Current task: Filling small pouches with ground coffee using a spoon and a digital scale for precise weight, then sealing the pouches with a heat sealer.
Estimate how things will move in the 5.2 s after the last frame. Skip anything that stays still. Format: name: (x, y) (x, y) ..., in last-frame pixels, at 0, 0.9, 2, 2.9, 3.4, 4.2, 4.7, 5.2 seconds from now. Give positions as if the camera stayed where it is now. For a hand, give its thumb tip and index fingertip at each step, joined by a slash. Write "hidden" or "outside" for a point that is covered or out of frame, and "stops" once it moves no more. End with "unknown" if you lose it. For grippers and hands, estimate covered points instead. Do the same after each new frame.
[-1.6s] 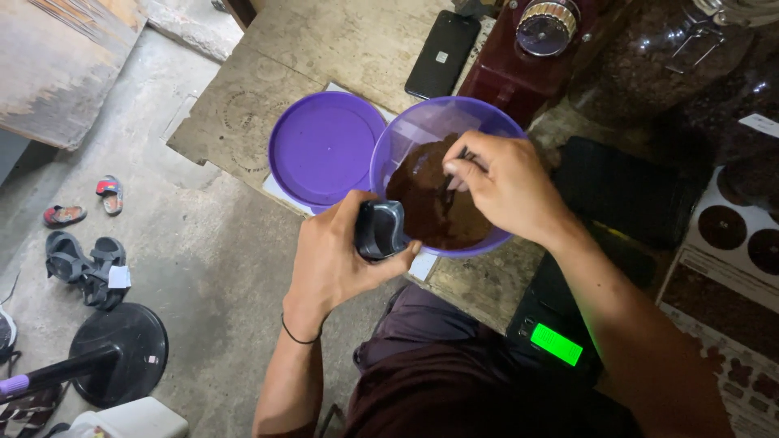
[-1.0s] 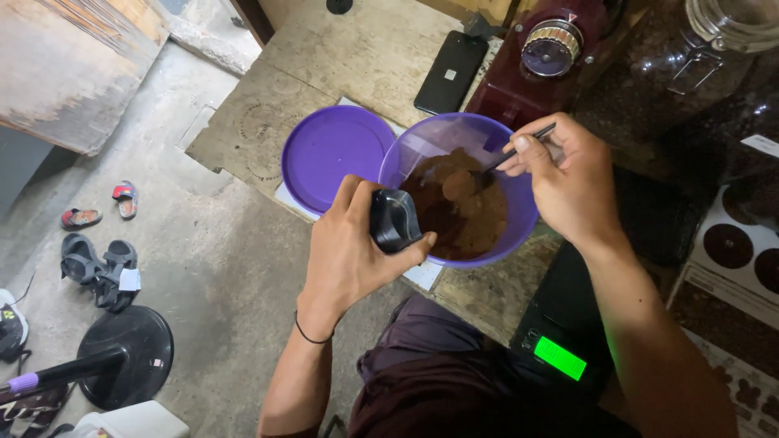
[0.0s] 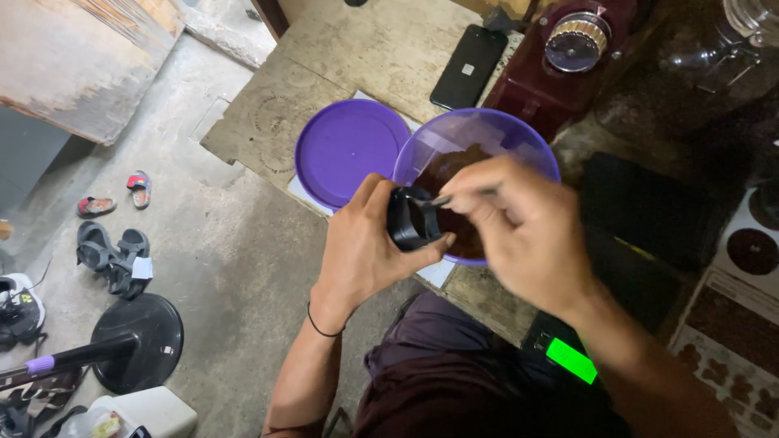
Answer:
black spoon: (448, 198) (473, 179) (484, 183) stops
black stand-up pouch: (411, 218) (396, 227) (675, 280) (687, 289) (681, 286) (681, 283) (714, 289) (750, 277)
left hand: (451, 240)/(403, 210) (440, 248)/(399, 211) (642, 272)/(650, 259) (649, 280)/(659, 264) (605, 244)/(624, 233) (620, 256)/(640, 232) (709, 309)/(724, 259) (768, 274)/(766, 269)
right hand: (460, 189)/(450, 192) (472, 181)/(462, 166) (704, 289)/(714, 281) (706, 310)/(713, 308) outside/(722, 333) (748, 319)/(750, 301) (723, 302)/(728, 320) (757, 281)/(744, 286)

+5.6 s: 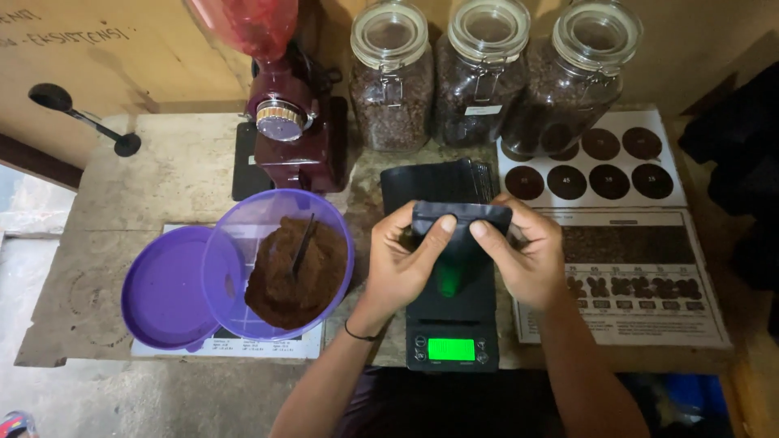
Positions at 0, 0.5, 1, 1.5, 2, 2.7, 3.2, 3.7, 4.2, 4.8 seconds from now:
black stand-up pouch: (459, 235) (471, 242) (540, 240) (707, 287) outside outside outside hidden hidden hidden
left hand: (445, 217)/(451, 226) (440, 227)/(456, 239) (515, 266)/(520, 247) (664, 265)/(677, 268) outside outside outside (455, 226)/(468, 216) (418, 198)/(413, 194) (435, 173)/(431, 175)
right hand: (475, 220)/(477, 233) (506, 221)/(496, 232) (555, 244)/(556, 236) (701, 312)/(714, 297) outside outside outside (527, 233)/(526, 229) (458, 191)/(474, 164) (466, 169)/(476, 166)

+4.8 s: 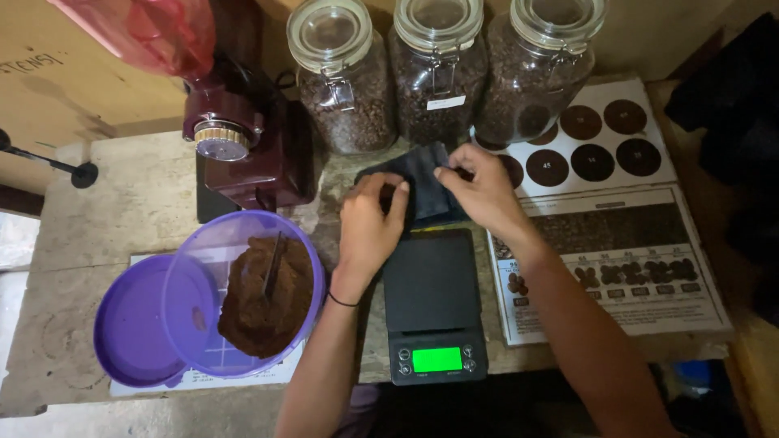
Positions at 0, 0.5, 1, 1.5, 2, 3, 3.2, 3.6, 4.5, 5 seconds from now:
black stand-up pouch: (414, 183) (399, 171) (403, 172) (402, 171) (392, 173) (386, 172) (377, 191) (378, 193) (407, 174) (424, 186)
left hand: (403, 181)/(400, 182) (419, 196)/(416, 186) (420, 194)/(421, 186) (427, 200)/(417, 189) (425, 199)/(417, 187) (429, 200)/(419, 194) (424, 201)/(421, 213) (415, 207)/(410, 227) (435, 216)/(420, 225) (372, 181)/(355, 169)
right hand: (437, 170)/(448, 167) (423, 198)/(424, 180) (430, 198)/(429, 182) (421, 211)/(425, 190) (428, 197)/(424, 191) (429, 197)/(427, 202) (433, 199)/(429, 204) (435, 203)/(431, 205) (449, 204)/(450, 218) (458, 200)/(456, 181)

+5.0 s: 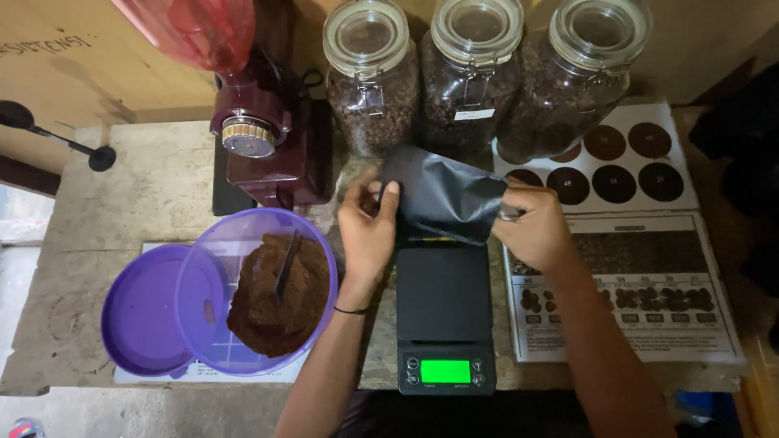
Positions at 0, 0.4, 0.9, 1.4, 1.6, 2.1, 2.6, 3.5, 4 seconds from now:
black stand-up pouch: (442, 195) (450, 192) (446, 189) (446, 195) (449, 195) (454, 197) (465, 197) (489, 199) (493, 199)
left hand: (392, 187)/(375, 173) (377, 181)/(391, 176) (391, 185)/(384, 167) (393, 185)/(390, 179) (393, 179)/(389, 182) (392, 184)/(390, 185) (401, 190)/(401, 199) (429, 204)/(431, 190) (425, 212)/(425, 191)
right hand: (476, 212)/(476, 193) (491, 210)/(492, 186) (483, 207)/(479, 192) (477, 208)/(476, 190) (485, 207)/(482, 189) (489, 213)/(489, 196) (517, 200)/(511, 202) (518, 196)/(526, 180) (528, 208)/(525, 178)

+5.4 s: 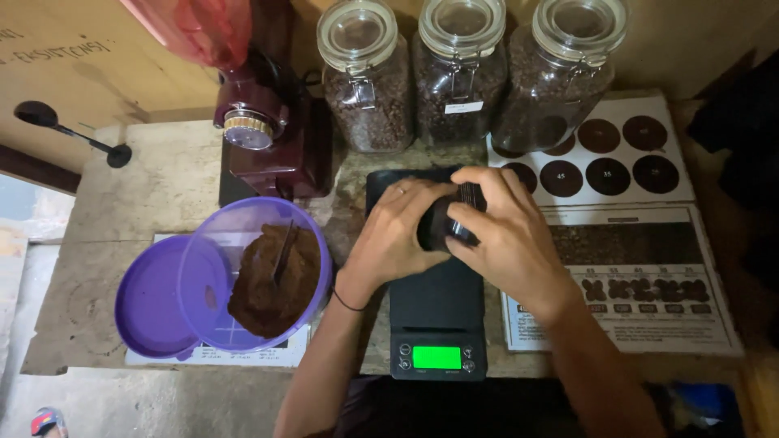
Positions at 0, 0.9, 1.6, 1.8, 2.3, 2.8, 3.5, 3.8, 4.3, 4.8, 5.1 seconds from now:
black spoon: (282, 253) (282, 253) (282, 253) (282, 253) (270, 264) (277, 271) (254, 274) (272, 262) (268, 234) (221, 253) (205, 303)
black stand-up pouch: (450, 219) (405, 267) (352, 321) (323, 387) outside (104, 398) (168, 375) (168, 370) (153, 331) (181, 312) (167, 325)
left hand: (450, 242)/(456, 188) (425, 269)/(414, 232) (388, 315)/(360, 289) (361, 396)/(332, 347) outside (145, 394)/(95, 366) (206, 371)/(154, 347) (209, 383)/(153, 347) (185, 339)/(137, 322) (215, 317)/(161, 314) (195, 335)/(148, 313)
right hand: (450, 231)/(457, 216) (392, 274)/(404, 251) (377, 317)/(371, 309) (352, 316)/(352, 312) (286, 244)/(268, 257) (239, 294)/(244, 282) (221, 285)/(217, 289) (235, 280)/(239, 284) (238, 222)/(241, 222) (176, 251)/(182, 247) (167, 311)/(157, 307)

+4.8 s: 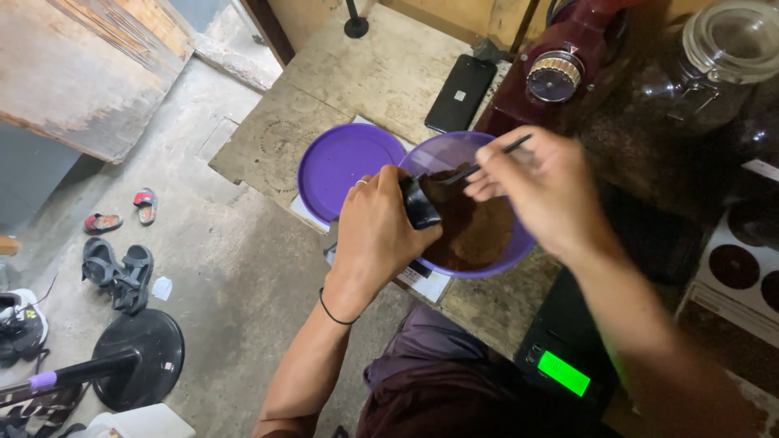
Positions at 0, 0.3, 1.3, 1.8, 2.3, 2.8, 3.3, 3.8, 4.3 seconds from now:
black spoon: (465, 174) (447, 211) (478, 202) (501, 170) (460, 204) (457, 197) (500, 196) (489, 173) (462, 209)
black stand-up pouch: (414, 204) (403, 209) (399, 213) (415, 205) (405, 212) (395, 218) (409, 213) (419, 209) (399, 216)
left hand: (435, 225)/(400, 197) (419, 231)/(394, 190) (416, 234)/(389, 192) (432, 221)/(401, 193) (429, 230)/(395, 187) (416, 232)/(385, 189) (425, 235)/(398, 192) (433, 225)/(406, 190) (423, 229)/(392, 194)
right hand: (478, 158)/(480, 157) (472, 209)/(469, 202) (488, 189)/(485, 187) (524, 154)/(520, 151) (471, 201)/(471, 196) (455, 208)/(445, 204) (514, 179)/(509, 175) (507, 161)/(500, 158) (494, 206)/(486, 203)

